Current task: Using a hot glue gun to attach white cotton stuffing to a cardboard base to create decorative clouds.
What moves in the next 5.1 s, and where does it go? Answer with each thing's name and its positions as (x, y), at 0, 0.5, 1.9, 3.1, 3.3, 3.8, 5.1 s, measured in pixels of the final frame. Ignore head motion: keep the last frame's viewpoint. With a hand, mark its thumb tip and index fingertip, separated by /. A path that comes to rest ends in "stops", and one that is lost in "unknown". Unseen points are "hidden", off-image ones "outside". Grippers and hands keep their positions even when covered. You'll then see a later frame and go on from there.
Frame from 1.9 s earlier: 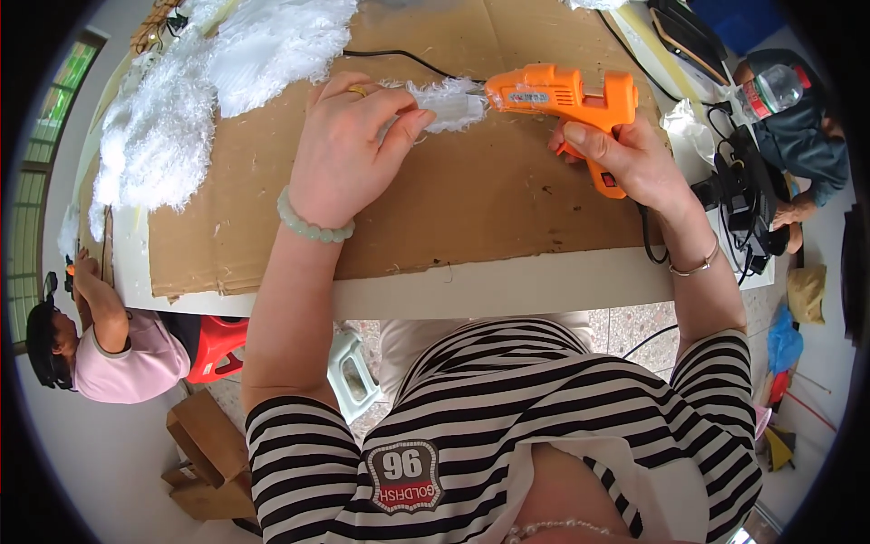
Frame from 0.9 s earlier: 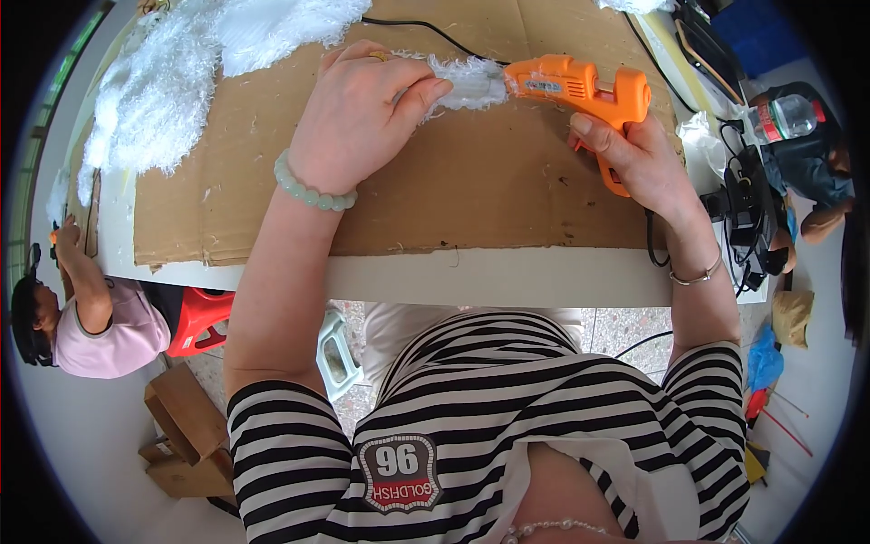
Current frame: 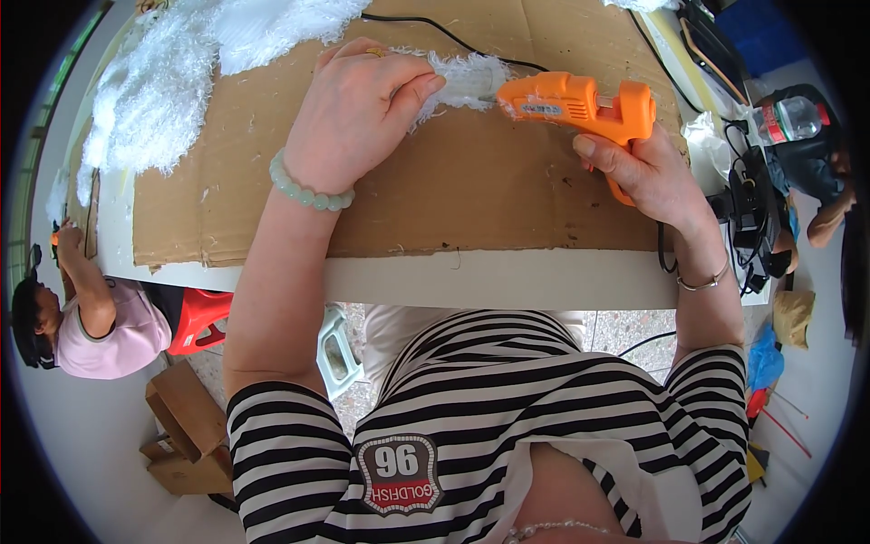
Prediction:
orange hot glue gun: (593, 109) (587, 106) (659, 56) (631, 58) stops
white fluffy fabric piece: (457, 82) (455, 82) (450, 83) (390, 75) (390, 75) (444, 60) (396, 83)
left hand: (432, 83)/(427, 79) (429, 82)/(426, 79) (422, 76)/(421, 59) (341, 36)/(358, 21) (343, 2)/outside (461, 76)/(447, 64) (381, 84)/(405, 74)
right hand: (577, 143)/(580, 134) (574, 137)/(573, 131) (658, 67)/(619, 87) (618, 55)/(584, 79) (621, 54)/(588, 79) (623, 54)/(585, 82) (619, 54)/(583, 84)

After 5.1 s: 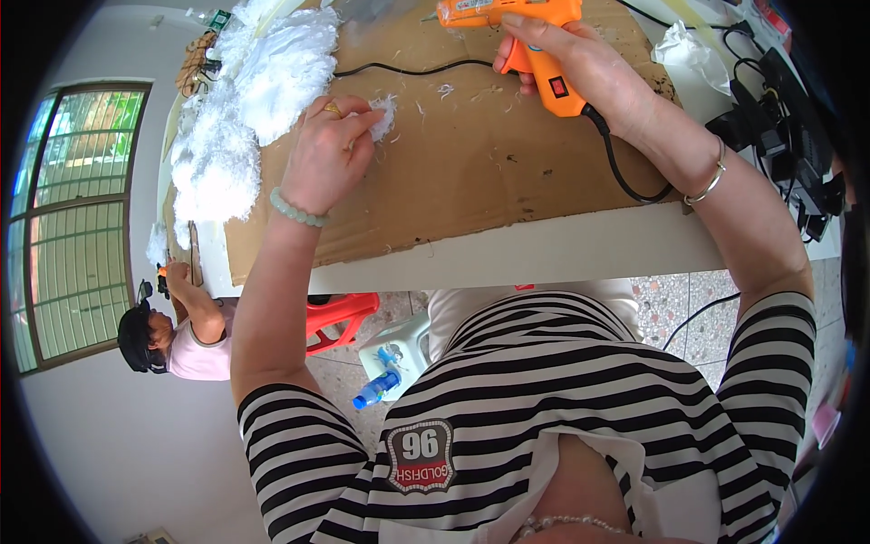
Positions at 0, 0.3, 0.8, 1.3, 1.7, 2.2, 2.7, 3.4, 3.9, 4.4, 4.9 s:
white fluffy fabric piece: (381, 118) (349, 131) (364, 121) (372, 118) (362, 125) (370, 121) (373, 112) (357, 127) (372, 125) (381, 120) (293, 129)
left hand: (361, 127)/(375, 113) (300, 113)/(311, 113) (361, 147)/(354, 137) (352, 136)/(349, 132) (333, 126)/(329, 119) (353, 118)/(342, 118) (372, 113)/(353, 111) (267, 129)/(270, 122) (340, 129)/(324, 134) (344, 123)/(332, 119) (252, 137)/(239, 116)
right hand: (505, 18)/(503, 61) (509, 20)/(505, 61) (514, 23)/(508, 55) (517, 21)/(510, 55) (516, 20)/(511, 60) (510, 20)/(507, 58) (505, 23)/(506, 62) (511, 24)/(508, 59) (516, 19)/(510, 56) (520, 16)/(515, 50) (529, 16)/(524, 48)

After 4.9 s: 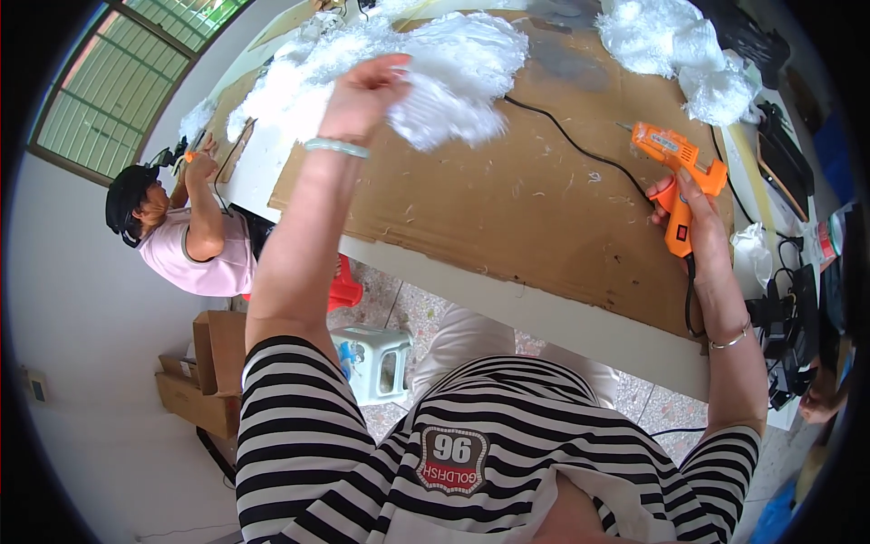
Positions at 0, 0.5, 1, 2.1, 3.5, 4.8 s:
orange hot glue gun: (681, 159) (688, 169) (686, 163) (644, 179) (672, 192) (687, 188)
white fluffy fabric piece: (442, 112) (264, 98) (275, 87) hidden hidden hidden
left hand: (400, 89)/(402, 62) (261, 100)/(261, 105) (235, 100)/(247, 107) (533, 104)/(539, 96) (622, 186)/(605, 226) (622, 206)/(618, 218)
right hand: (683, 168)/(663, 184) (697, 174)/(673, 182) (687, 168)/(660, 184) (627, 209)/(633, 197) (630, 218)/(632, 191) (652, 211)/(653, 189)

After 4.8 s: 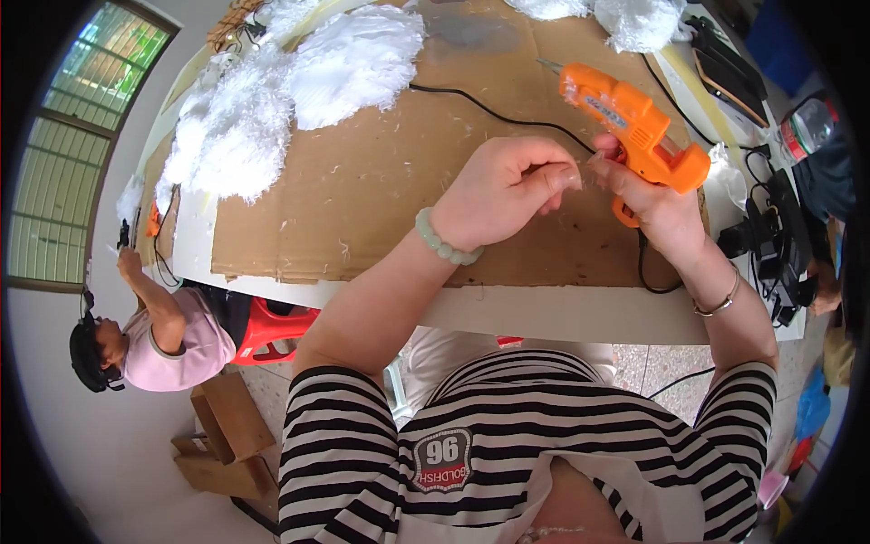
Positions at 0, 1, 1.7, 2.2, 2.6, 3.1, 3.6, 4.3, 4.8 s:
orange hot glue gun: (636, 131) (632, 106) (648, 112) (635, 101) (633, 102) (634, 103) (634, 104) (638, 151) (636, 156)
white fluffy fabric piece: hidden (338, 9) (450, 202) (472, 211) (517, 210) (497, 209) stops
clear plastic sheet cutout: hidden hidden hidden hidden hidden (469, 34) (466, 21) (396, 99) (477, 194)
left hand: (568, 170)/(567, 185) outside (420, 178)/(427, 167) (450, 191)/(446, 165) (518, 188)/(517, 169) (458, 69)/(425, 60) (418, 41)/(422, 32) (351, 133)/(351, 117) (464, 194)/(464, 157)
right hand: (603, 166)/(598, 140) (605, 129)/(601, 113) (618, 111)/(607, 98) (612, 118)/(602, 108) (609, 119)/(599, 109) (607, 121)/(599, 108) (609, 123)/(598, 109) (612, 118)/(609, 104) (613, 119)/(609, 103)

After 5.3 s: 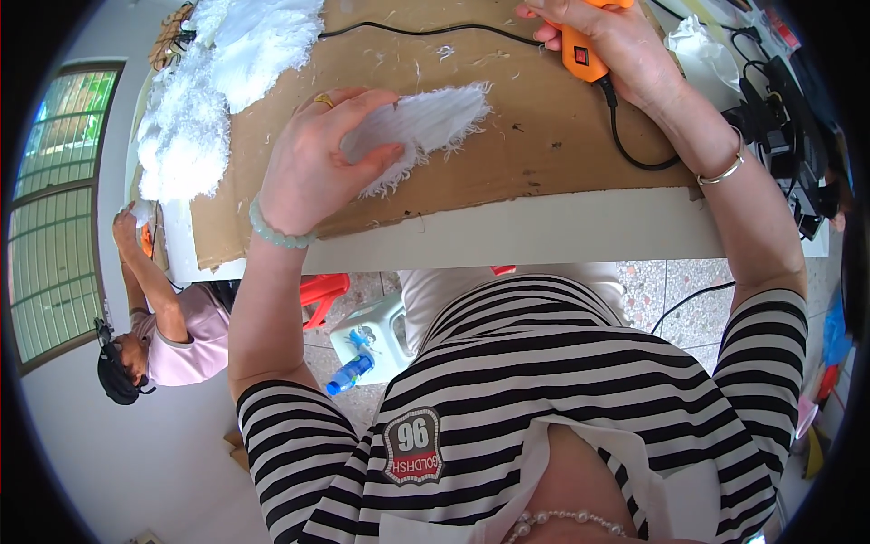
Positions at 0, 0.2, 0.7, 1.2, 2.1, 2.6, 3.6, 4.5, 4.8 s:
orange hot glue gun: (582, 33) (584, 34) (583, 36) (581, 36) (495, 19) (486, 27) (477, 35) stops
white fluffy fabric piece: (415, 131) (415, 131) (430, 122) (434, 126) (424, 126) (396, 141) (402, 139) (397, 130) (397, 129)
clear plastic sheet cutout: (401, 125) (400, 128) (416, 122) (420, 126) (415, 127) (392, 143) (393, 135) (390, 127) (391, 127)
left hand: (388, 146)/(391, 101) (366, 135)/(371, 87) (408, 139)/(412, 102) (401, 146)/(400, 108) (415, 150)/(404, 99) (338, 151)/(334, 150) (344, 126)/(354, 105) (335, 99)/(333, 100) (307, 124)/(300, 125)
right hand: outside (540, 0)/outside outside (536, 1)/outside (450, 44)/(433, 39) (463, 63)/(456, 53) (447, 76)/(432, 62) (446, 86)/(431, 66) (450, 74)/(437, 59)

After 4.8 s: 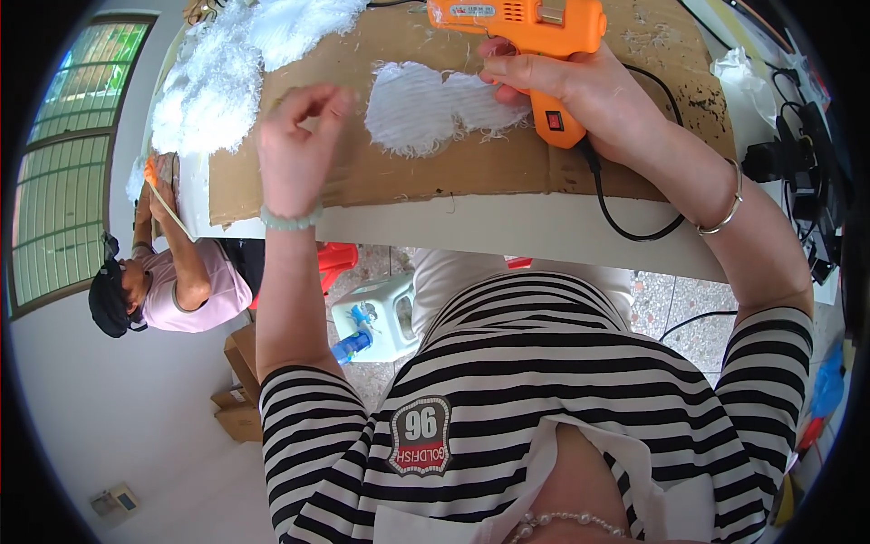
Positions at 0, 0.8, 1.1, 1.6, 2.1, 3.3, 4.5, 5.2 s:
orange hot glue gun: (533, 27) (535, 21) (535, 25) (547, 45) (548, 39) (530, 26) outside hidden
clear plastic sheet cutout: (430, 105) (431, 105) (430, 107) (429, 105) (425, 104) (422, 105) (422, 105) (411, 101)
left hand: (340, 92)/(331, 92) (375, 95)/(367, 103) (381, 103)/(370, 111) (380, 102)/(367, 110) (372, 96)/(358, 103) (402, 161)/(392, 139) (434, 178)/(418, 135) (449, 182)/(435, 128)
right hand: (498, 61)/(485, 44) (503, 54)/(483, 39) (500, 60)/(483, 43) (486, 59)/(482, 52) (493, 52)/(488, 48) (499, 63)/(486, 48) outside unknown

